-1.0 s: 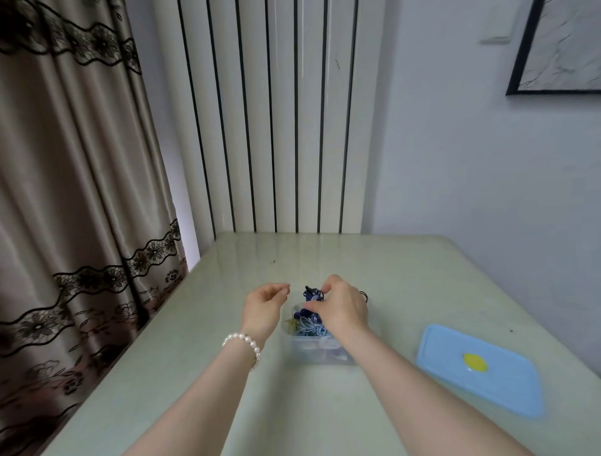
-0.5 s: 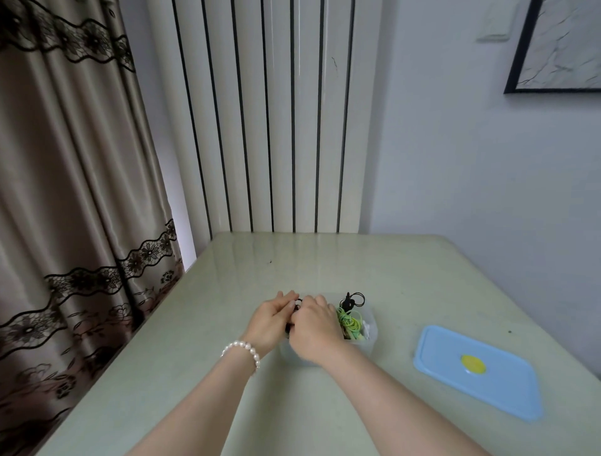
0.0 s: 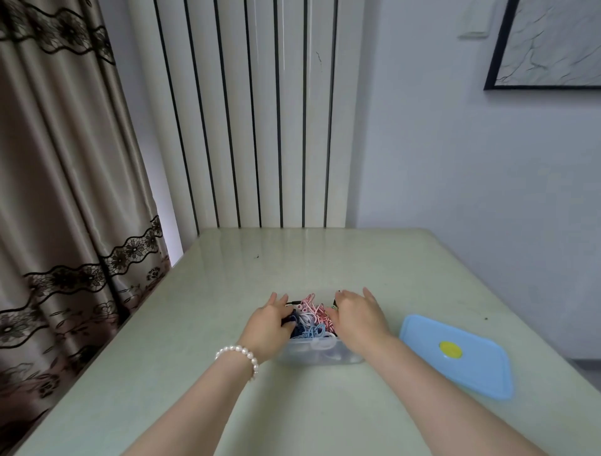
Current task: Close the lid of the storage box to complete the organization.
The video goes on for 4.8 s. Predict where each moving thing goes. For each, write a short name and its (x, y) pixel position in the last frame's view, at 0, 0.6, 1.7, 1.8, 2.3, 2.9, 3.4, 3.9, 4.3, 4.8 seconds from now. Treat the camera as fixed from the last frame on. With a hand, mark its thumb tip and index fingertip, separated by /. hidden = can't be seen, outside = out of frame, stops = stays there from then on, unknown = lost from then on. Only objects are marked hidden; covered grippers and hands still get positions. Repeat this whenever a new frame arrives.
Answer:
light blue box lid with yellow valve: (453, 352) (453, 352) (360, 286) (338, 288) (323, 312) stops
left hand: (290, 314)/(296, 297) (287, 303)/(291, 284) (295, 263)/(301, 274) (291, 269)/(290, 283) (277, 310)/(265, 321) (277, 313)/(277, 321) (273, 316)/(278, 306) (289, 323)/(315, 290) (313, 298)/(313, 288) (323, 311)/(325, 291)
right hand: (328, 304)/(337, 299) (379, 295)/(377, 291) (329, 305)/(333, 310) (306, 311)/(313, 317) (292, 335)/(300, 338) (364, 312)/(369, 320) (367, 313)/(372, 310) (366, 316)/(323, 292) (337, 297)/(328, 290) (330, 303)/(335, 288)

